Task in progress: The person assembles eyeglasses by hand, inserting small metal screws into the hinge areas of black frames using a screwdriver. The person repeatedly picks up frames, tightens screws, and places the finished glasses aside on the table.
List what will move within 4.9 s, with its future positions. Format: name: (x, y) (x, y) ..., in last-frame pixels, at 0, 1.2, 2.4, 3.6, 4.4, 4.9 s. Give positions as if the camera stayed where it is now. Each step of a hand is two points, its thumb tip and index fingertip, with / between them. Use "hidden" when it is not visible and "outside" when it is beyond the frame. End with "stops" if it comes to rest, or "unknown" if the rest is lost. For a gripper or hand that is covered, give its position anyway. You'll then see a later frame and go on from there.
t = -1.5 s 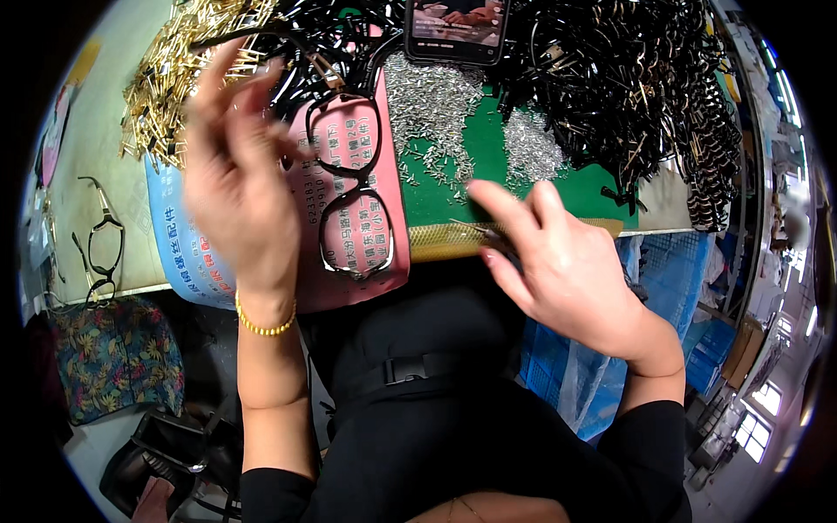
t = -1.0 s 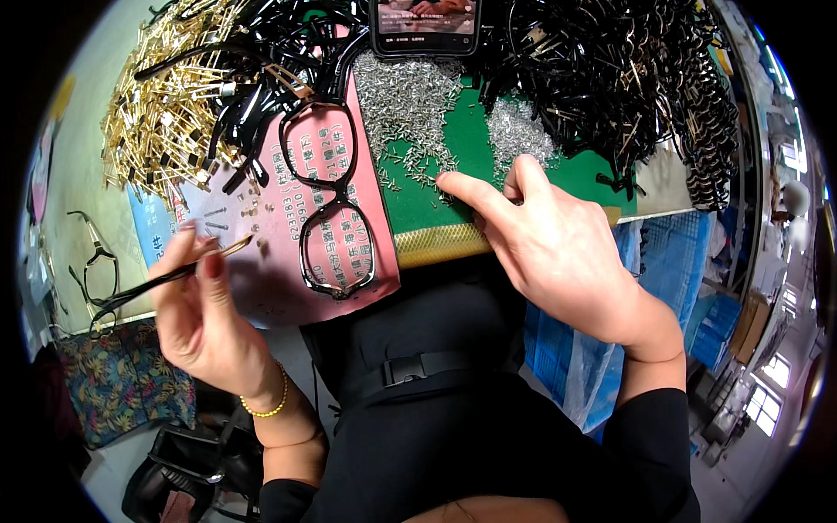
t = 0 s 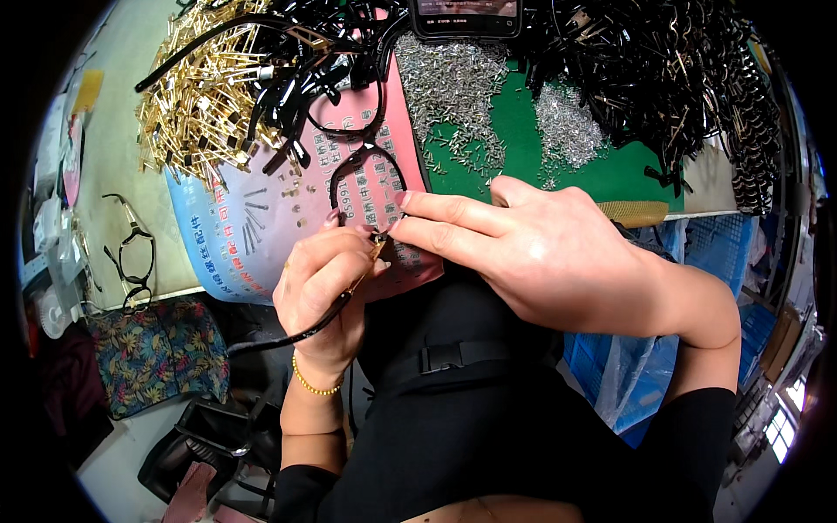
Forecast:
black eyeglass frame: (362, 144) (367, 137) (369, 138) (91, 270) (122, 249) (122, 249)
black and gold temple arm: (327, 318) (334, 322) (328, 309) (73, 286) (90, 253) (103, 233)
small black screwdriver: (623, 231) (621, 230) (614, 217) (538, 229) (681, 168) (666, 87)
left hand: (366, 254)/(359, 257) (367, 261)/(370, 250) (376, 240)/(372, 235) (131, 221)/(117, 226) (117, 136)/(119, 119) (203, 146)/(214, 96)
right hand: (491, 252)/(413, 222) (492, 254)/(417, 227) (457, 234)/(419, 200) (521, 241)/(507, 223) (673, 169)/(678, 163) (666, 106)/(679, 90)

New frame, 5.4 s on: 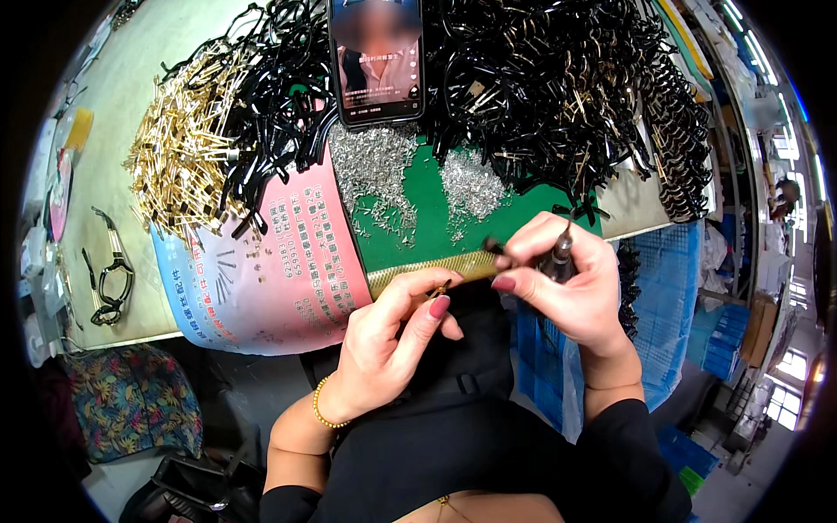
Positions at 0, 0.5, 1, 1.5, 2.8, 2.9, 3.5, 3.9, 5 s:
small black screwdriver: (560, 259) (512, 267) (497, 246) (487, 246) (478, 280) (471, 294) (264, 171) (476, 273) (457, 337)
curved black temple tip: (497, 247) (507, 257) (414, 200) (451, 188) (450, 211) (426, 236) (164, 273) (205, 310) (409, 425)
curved black temple tip: hidden hidden hidden hidden hidden hidden hidden (435, 272) (447, 331)
gold metal hinge piece: (439, 290) (443, 293) (401, 265) (436, 248) (421, 260) hidden hidden hidden hidden
left hand: (439, 305)/(449, 276) (442, 307)/(448, 288) (406, 275)/(412, 261) (442, 261)/(447, 245) (414, 273)/(414, 243) (390, 278)/(386, 245) (169, 225)/(171, 224) (199, 185)/(189, 204) (393, 339)/(404, 319)
right hand: (489, 279)/(499, 261) (460, 274)/(461, 266) (512, 262)/(494, 231) (518, 261)/(485, 228) (463, 300)/(450, 245) (450, 307)/(438, 245) (305, 189)/(289, 170) (439, 296)/(441, 271) (478, 345)/(446, 328)

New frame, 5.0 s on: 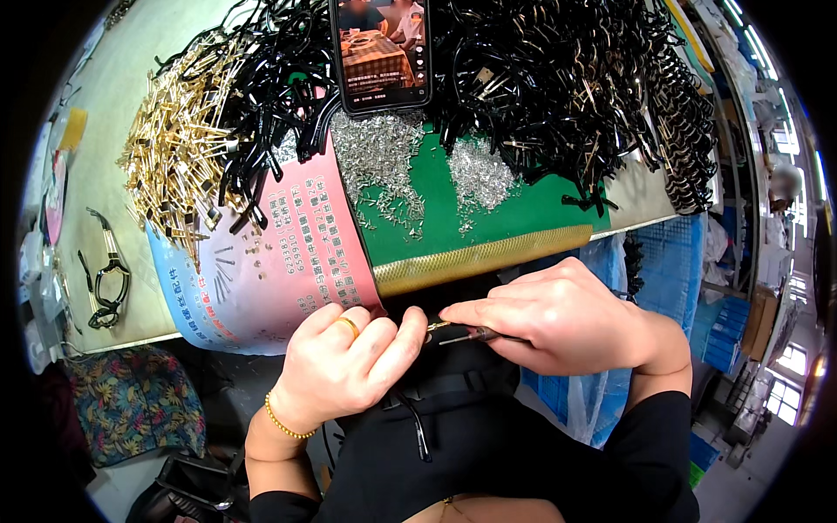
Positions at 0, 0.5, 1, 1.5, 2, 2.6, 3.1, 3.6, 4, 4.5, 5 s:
small black screwdriver: (468, 333) (530, 319) (498, 341) (502, 250) (502, 252) (484, 242) (485, 250) (484, 251) (487, 242) (484, 244) (473, 269)
curved black temple tip: (418, 425) (417, 427) (426, 426) (388, 371) (350, 306) (330, 300) (323, 281) (300, 314) (394, 266) (358, 294) (325, 279)
curved black temple tip: (458, 327) (482, 324) (468, 336) (413, 252) (409, 206) (397, 190) (396, 179) (359, 193) (437, 189) (415, 204) (391, 178)
gold metal hinge piece: hidden hidden hidden hidden (388, 315) (363, 307) (359, 297) (345, 318) (412, 296) (394, 312) (358, 302)
gold metal hinge piece: (432, 327) (448, 331) (442, 341) (401, 288) (418, 263) (392, 251) (391, 243) (371, 257) (433, 250) (422, 263) (387, 242)
left hand: (400, 336)/(413, 315) (432, 347)/(430, 326) (412, 345)/(423, 327) (407, 297)/(410, 286) (423, 271)/(429, 271) (395, 262)/(402, 246) (395, 257)/(405, 240) (378, 267)/(383, 246) (436, 265)/(438, 246) (427, 274)/(432, 256) (392, 255)/(400, 236)
right hand: (490, 342)/(457, 325) (498, 340)/(466, 321) (492, 348)/(471, 333) (518, 263)/(498, 230) (513, 254)/(479, 224) (514, 254)/(477, 226) (498, 263)/(458, 229) (504, 260)/(473, 232) (515, 256)/(481, 228) (516, 256)/(481, 226) (464, 278)/(426, 235)

